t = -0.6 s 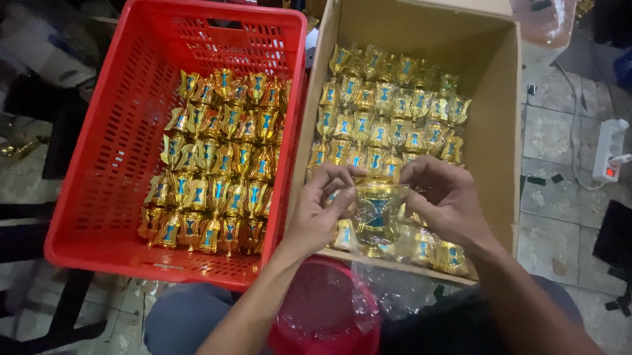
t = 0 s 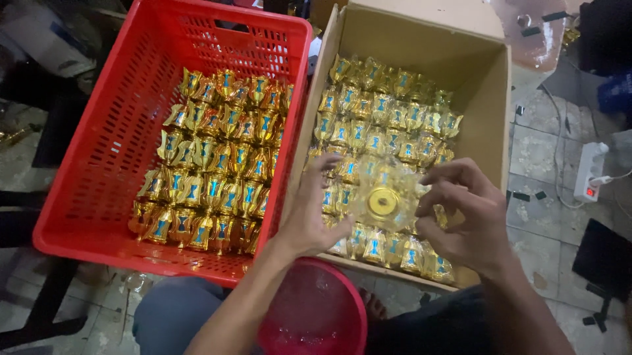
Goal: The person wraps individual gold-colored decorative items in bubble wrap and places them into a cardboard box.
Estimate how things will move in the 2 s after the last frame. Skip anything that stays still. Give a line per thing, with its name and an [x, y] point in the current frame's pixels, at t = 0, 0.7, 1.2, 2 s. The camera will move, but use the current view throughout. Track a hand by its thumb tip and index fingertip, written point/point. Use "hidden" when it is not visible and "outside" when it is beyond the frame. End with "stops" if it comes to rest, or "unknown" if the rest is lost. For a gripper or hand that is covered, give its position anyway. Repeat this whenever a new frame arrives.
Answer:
gold trophy-shaped ornament with blue emblem: [382, 202] [361, 201] [370, 217] [341, 236]
clear plastic wrapping bag: [385, 189] [369, 174] [376, 194] [348, 220]
left hand: [360, 219]/[346, 167] [373, 219]/[350, 193] [376, 233]/[370, 209] [356, 217]/[352, 216]
right hand: [424, 208]/[421, 213] [404, 226]/[388, 189] [363, 225]/[364, 197] [369, 255]/[353, 235]

